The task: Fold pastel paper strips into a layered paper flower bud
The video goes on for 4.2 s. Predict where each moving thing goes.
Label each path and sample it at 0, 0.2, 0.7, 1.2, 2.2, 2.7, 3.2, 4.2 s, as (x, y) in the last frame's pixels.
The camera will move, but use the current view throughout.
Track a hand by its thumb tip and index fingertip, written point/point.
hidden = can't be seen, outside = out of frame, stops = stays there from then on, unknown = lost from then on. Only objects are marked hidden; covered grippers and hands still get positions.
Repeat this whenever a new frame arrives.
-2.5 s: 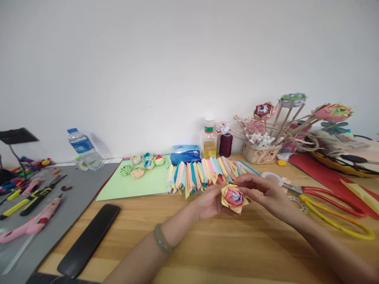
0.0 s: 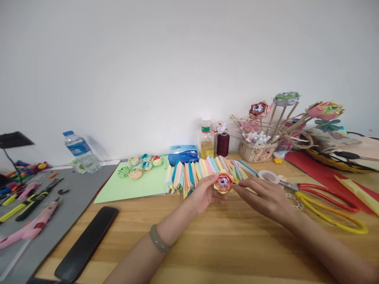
left hand: (217, 174)/(225, 178) (221, 178)/(224, 175) (229, 189)/(223, 177) (233, 193)/(225, 176) (233, 194)/(227, 175) (226, 190)/(230, 176) stops
right hand: (245, 190)/(233, 189) (242, 186)/(235, 183) (236, 186)/(231, 182) (236, 181)/(232, 183) (235, 180)/(234, 183) (233, 182)/(234, 191) stops

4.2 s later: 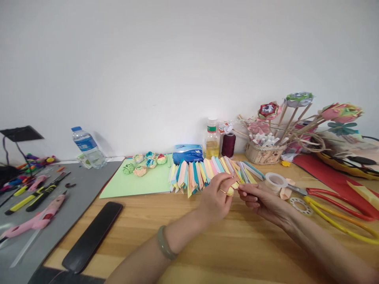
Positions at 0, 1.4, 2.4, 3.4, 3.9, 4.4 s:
left hand: (230, 192)/(239, 179) (234, 195)/(238, 181) (239, 199)/(246, 190) (235, 195)/(238, 178) (237, 197)/(239, 180) (235, 198)/(242, 183)

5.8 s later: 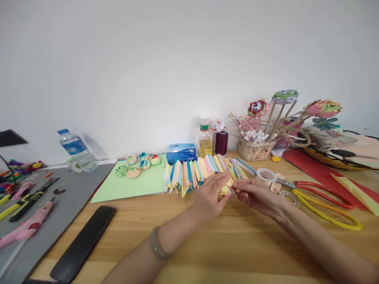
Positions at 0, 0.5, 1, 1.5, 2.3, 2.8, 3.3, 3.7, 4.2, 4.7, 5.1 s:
pink and yellow paper flower bud: (226, 187) (228, 188) (226, 187) (222, 183) (228, 193) (224, 185) (222, 181) (224, 181) (220, 177) (231, 180) (230, 187)
left hand: (229, 194)/(232, 177) (227, 194)/(234, 180) (225, 193)/(232, 179) (231, 191)/(223, 173) (233, 195)/(230, 181) (228, 188)/(223, 174) (228, 186)/(220, 173) (233, 197)/(222, 171) (231, 190)/(218, 167) (221, 191)/(220, 166) (237, 200)/(232, 176)
right hand: (232, 184)/(235, 188) (233, 187)/(234, 189) (229, 186)/(233, 190) (232, 177)/(233, 180) (232, 180)/(234, 186) (236, 175)/(234, 172) (233, 184)/(231, 179) (236, 181)/(233, 183) (235, 183)/(234, 179) (234, 186)/(232, 170) (239, 195)/(227, 175)

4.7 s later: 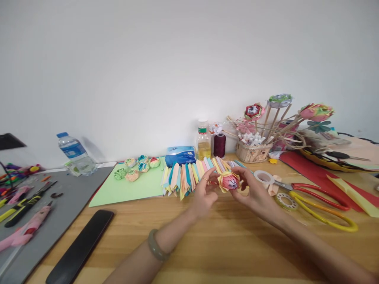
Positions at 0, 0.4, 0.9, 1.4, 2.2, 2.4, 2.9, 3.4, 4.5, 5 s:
pink and yellow paper flower bud: (229, 182) (228, 190) (218, 183) (221, 185) (224, 189) (221, 187) (220, 187) (221, 187) (223, 190) (226, 189)
left hand: (219, 193)/(218, 168) (235, 203)/(230, 178) (222, 192)/(219, 172) (221, 191)/(223, 177) (219, 195)/(227, 182) (218, 193)/(223, 180) (219, 192)/(221, 179) (219, 192)/(221, 179) (220, 191)/(226, 189) (221, 193)/(227, 188)
right hand: (232, 188)/(230, 172) (237, 197)/(225, 177) (228, 190)/(224, 192) (229, 187)/(230, 191) (226, 187)/(230, 192) (228, 186)/(228, 189) (227, 188)/(227, 188) (226, 185)/(227, 190) (230, 194)/(226, 192) (228, 191)/(229, 195)

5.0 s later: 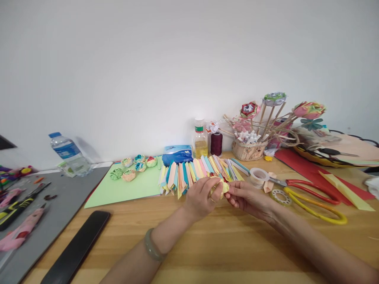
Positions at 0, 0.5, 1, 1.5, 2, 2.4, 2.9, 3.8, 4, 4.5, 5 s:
left hand: (218, 191)/(223, 186) (215, 188)/(222, 184) (216, 189)/(223, 186) (214, 188)/(219, 181) (215, 190)/(223, 185) (213, 189)/(218, 180) (216, 190)/(222, 183) (216, 191)/(219, 180) (217, 191)/(220, 181) stops
right hand: (225, 188)/(226, 193) (224, 190)/(224, 187) (225, 189)/(227, 190) (225, 189)/(223, 187) (224, 187)/(225, 190) (223, 186)/(222, 186) (222, 188)/(225, 189) (223, 187)/(222, 187) (223, 188)/(223, 188) stops

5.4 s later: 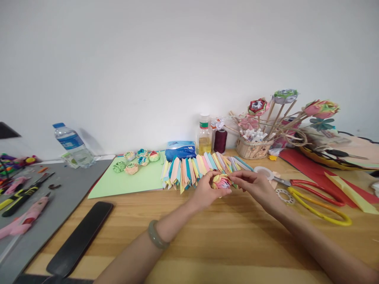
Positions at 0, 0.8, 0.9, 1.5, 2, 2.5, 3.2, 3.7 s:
pink and yellow paper flower bud: (221, 183) (225, 191) (225, 191) (225, 190) (221, 182) (221, 181) (230, 190) (230, 186)
left hand: (231, 191)/(222, 176) (231, 193)/(230, 186) (231, 193)/(231, 186) (230, 195)/(229, 184) (228, 188)/(220, 172) (233, 192)/(222, 174) (217, 172)/(226, 184) (223, 181)/(230, 174)
right hand: (230, 180)/(229, 180) (228, 183)/(230, 188) (229, 184)/(233, 189) (232, 183)/(239, 186) (233, 181)/(231, 180) (233, 183)/(226, 180) (238, 186)/(230, 183) (241, 180)/(235, 176)

